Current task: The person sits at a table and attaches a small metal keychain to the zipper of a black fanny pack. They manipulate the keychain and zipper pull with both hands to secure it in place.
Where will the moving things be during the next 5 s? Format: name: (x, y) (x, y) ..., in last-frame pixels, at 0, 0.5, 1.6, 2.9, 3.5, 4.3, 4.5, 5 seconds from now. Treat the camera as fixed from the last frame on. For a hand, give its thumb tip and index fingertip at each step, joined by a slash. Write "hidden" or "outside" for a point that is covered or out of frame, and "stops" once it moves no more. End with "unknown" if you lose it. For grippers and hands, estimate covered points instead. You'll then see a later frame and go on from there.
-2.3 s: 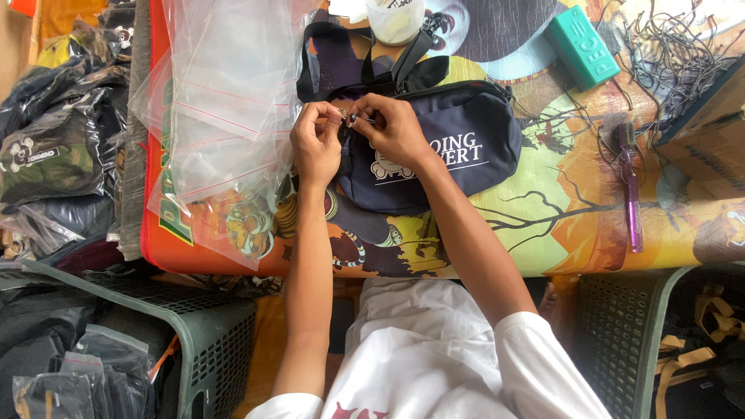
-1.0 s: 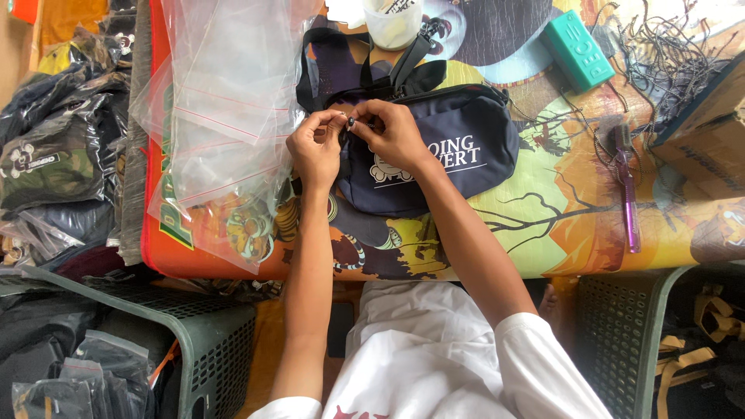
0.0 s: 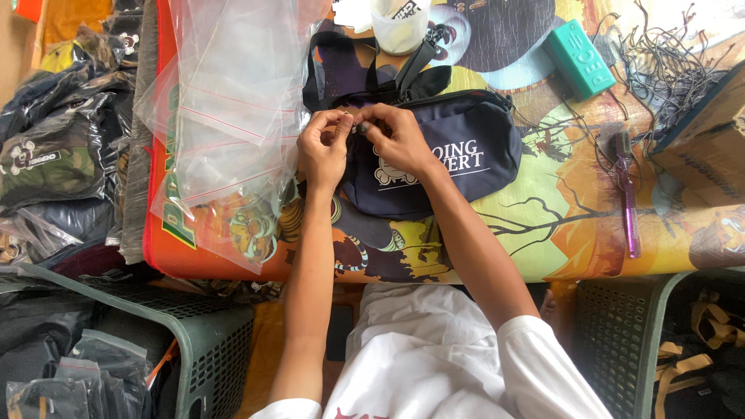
monkey-and-crossbones tag keychain: (393, 166) (396, 167) (403, 164) (410, 168) (416, 159) (406, 161) (405, 155) (394, 168)
left hand: (351, 115)/(349, 118) (358, 116)/(355, 115) (373, 129)/(366, 124) (370, 138)/(374, 135) (381, 132)/(381, 131) (389, 138)/(382, 140) (389, 139)/(378, 143) (379, 128)/(375, 134)
right hand: (364, 125)/(356, 125) (357, 129)/(352, 128) (368, 118)/(367, 120) (372, 121)/(372, 125) (383, 120)/(386, 123) (386, 127)/(389, 129) (385, 132)/(387, 134) (392, 138)/(389, 139)

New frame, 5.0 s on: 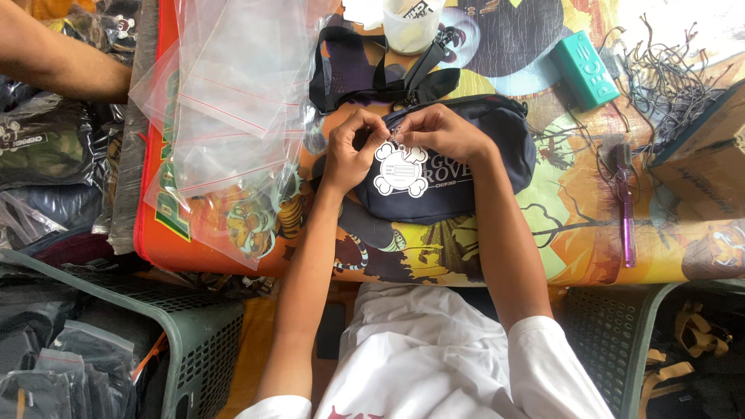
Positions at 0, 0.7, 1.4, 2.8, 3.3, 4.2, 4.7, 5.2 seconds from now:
monkey-and-crossbones tag keychain: (400, 169) (397, 119) (377, 109) (386, 103) (381, 92) stops
left hand: (388, 128)/(383, 134) (372, 119)/(371, 124) (374, 115)/(376, 118) (370, 118)/(373, 102) (373, 115)/(379, 109) (373, 117)/(373, 112) (372, 116)/(372, 120) (369, 116)/(366, 127)
right hand: (399, 138)/(396, 139) (400, 136)/(396, 137) (396, 131)/(395, 132) (384, 114)/(380, 116) (382, 108)/(385, 110) (383, 117)/(385, 116) (379, 115)/(379, 113) (380, 115)/(379, 117)

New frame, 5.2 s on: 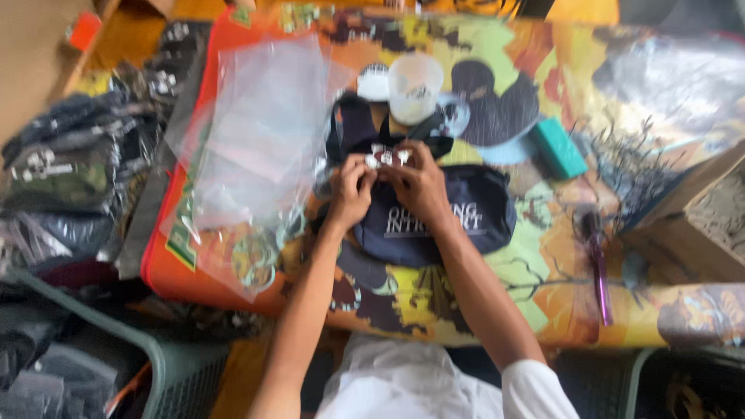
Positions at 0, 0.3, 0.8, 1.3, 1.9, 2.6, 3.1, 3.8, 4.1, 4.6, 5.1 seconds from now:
left hand: (374, 172)/(370, 180) (375, 172)/(373, 179) (379, 178)/(378, 176) (376, 175)/(376, 177) (387, 182)/(380, 173) (380, 176)/(381, 172) (378, 175)/(378, 175) (381, 178)/(380, 175) (375, 173)/(378, 173) stops

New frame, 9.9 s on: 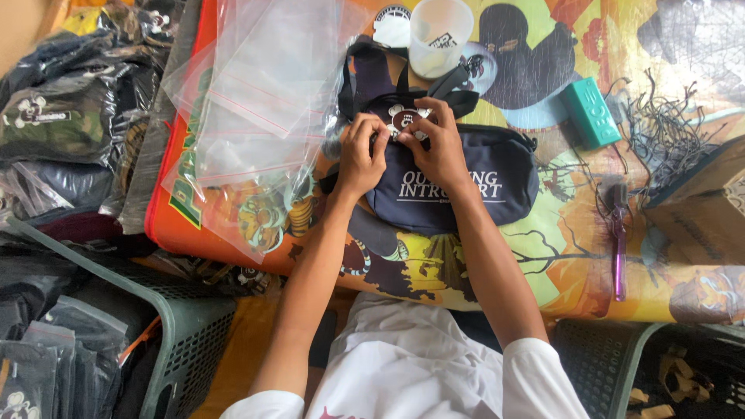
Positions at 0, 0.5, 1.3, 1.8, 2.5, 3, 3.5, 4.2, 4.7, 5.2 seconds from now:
monkey-and-crossbones tag keychain: (407, 121) (410, 120) (423, 134) (423, 138) (416, 143) (404, 181) (404, 181) (415, 179) stops
purple-handled brush: (618, 239) (618, 239) (618, 239) (618, 239) (618, 239) (618, 239) (618, 239) (618, 239) (548, 225) (520, 204)
left hand: (385, 127)/(384, 135) (372, 124)/(371, 129) (379, 125)/(375, 132) (405, 139)/(402, 128) (386, 128)/(385, 128) (375, 121)/(384, 126) (375, 122)/(384, 128) (427, 150)/(416, 138) (428, 157)/(416, 147) (427, 159)/(413, 155)
right hand: (400, 133)/(407, 134) (409, 124)/(416, 128) (400, 133)/(407, 130) (414, 122)/(433, 105) (425, 133)/(427, 110) (394, 231)/(397, 209) outside (625, 241)/(650, 247) (558, 236)/(560, 229) (527, 207)/(525, 206)

